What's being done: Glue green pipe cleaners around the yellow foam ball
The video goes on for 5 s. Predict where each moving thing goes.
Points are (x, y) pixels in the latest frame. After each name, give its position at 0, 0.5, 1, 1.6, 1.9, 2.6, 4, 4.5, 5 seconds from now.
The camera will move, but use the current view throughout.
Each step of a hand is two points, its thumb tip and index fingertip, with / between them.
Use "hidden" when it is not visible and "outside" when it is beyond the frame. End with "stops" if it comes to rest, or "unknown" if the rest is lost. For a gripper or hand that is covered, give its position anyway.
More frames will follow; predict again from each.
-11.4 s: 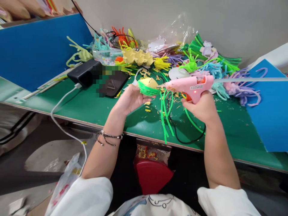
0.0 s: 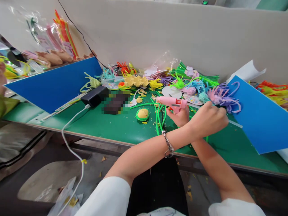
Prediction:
yellow foam ball wrapped in green pipe cleaners: (143, 115) (143, 115) (142, 112) (141, 110) (158, 93) (161, 99) stops
pink hot glue gun: hidden hidden hidden (176, 96) (192, 92) (194, 101) (195, 99) (198, 97) (191, 101)
long translucent glue stick: (230, 121) (254, 90) (231, 93) (214, 95) (231, 94) (220, 98) (222, 96) (225, 98) (220, 98)
left hand: (219, 114)/(213, 122) (216, 92)/(216, 98) (159, 122)/(160, 112) (144, 117)/(139, 98) (159, 101)/(155, 89) (163, 106)/(158, 86) (163, 109)/(160, 88) (163, 107)/(162, 93) (163, 106)/(160, 92)

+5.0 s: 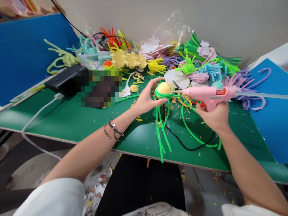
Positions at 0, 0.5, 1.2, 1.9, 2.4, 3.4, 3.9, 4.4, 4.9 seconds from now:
pink hot glue gun: (209, 95) (206, 96) (205, 96) (203, 96) (203, 96) (202, 96) (201, 97) (200, 98) (198, 98)
long translucent glue stick: (262, 95) (260, 95) (259, 96) (260, 96) (260, 96) (259, 95) (257, 96) stops
right hand: (195, 105)/(203, 108) (197, 106)/(204, 108) (191, 104)/(202, 108) (196, 108)/(205, 109) (197, 108)/(205, 108) (195, 108)/(202, 109) (195, 108)/(199, 108) (195, 109)/(195, 105) (193, 109)/(194, 105)

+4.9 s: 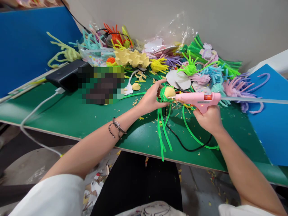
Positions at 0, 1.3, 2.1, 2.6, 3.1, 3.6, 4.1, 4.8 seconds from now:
yellow foam ball wrapped in green pipe cleaners: (168, 94) (169, 96) (170, 97) (171, 98) (172, 98) (172, 95) (173, 98) (173, 97)
pink hot glue gun: (200, 100) (201, 100) (202, 100) (204, 98) (206, 96) (212, 95) stops
long translucent glue stick: (255, 100) (257, 101) (259, 101) (261, 101) (262, 99) (268, 100) (267, 99) (268, 97)
left hand: (168, 104)/(167, 82) (169, 105)/(170, 83) (168, 106)/(172, 85) (170, 106)/(174, 85) (171, 105)/(176, 84) (170, 104)/(173, 81) (167, 103)/(176, 84) (167, 102)/(175, 84)
right hand: (194, 110)/(195, 106) (194, 109)/(196, 107) (196, 108)/(195, 105) (197, 108)/(201, 107) (198, 107)/(205, 107) (199, 103)/(207, 106) (196, 105)/(204, 108) (201, 106)/(210, 108)

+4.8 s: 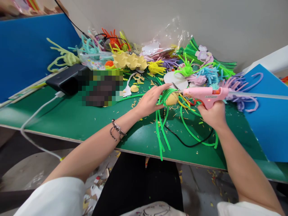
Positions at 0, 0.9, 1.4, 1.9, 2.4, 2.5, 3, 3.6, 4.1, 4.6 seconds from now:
yellow foam ball wrapped in green pipe cleaners: (171, 98) (169, 94) (169, 95) (168, 94) (167, 92) (166, 91) (163, 90) (159, 88) stops
pink hot glue gun: (207, 95) (208, 93) (208, 93) (208, 93) (208, 93) (208, 93) (221, 87) (237, 115) (231, 116) (242, 118)
long translucent glue stick: (259, 95) (263, 95) (264, 95) (266, 95) (268, 95) (269, 95) outside outside outside outside
left hand: (165, 103)/(171, 85) (166, 103)/(167, 81) (168, 107)/(167, 81) (168, 107)/(165, 79) (167, 105)/(163, 77) (167, 104)/(161, 77) (165, 100)/(156, 75) (162, 97)/(152, 76) (160, 95)/(148, 75) (160, 95)/(148, 75)
right hand: (198, 105)/(206, 107) (198, 103)/(207, 105) (195, 102)/(203, 105) (197, 104)/(205, 105) (198, 104)/(206, 105) (197, 103)/(204, 105) (211, 91)/(211, 99) (231, 116)/(233, 114) (223, 120)/(229, 116) (243, 144)/(227, 132)

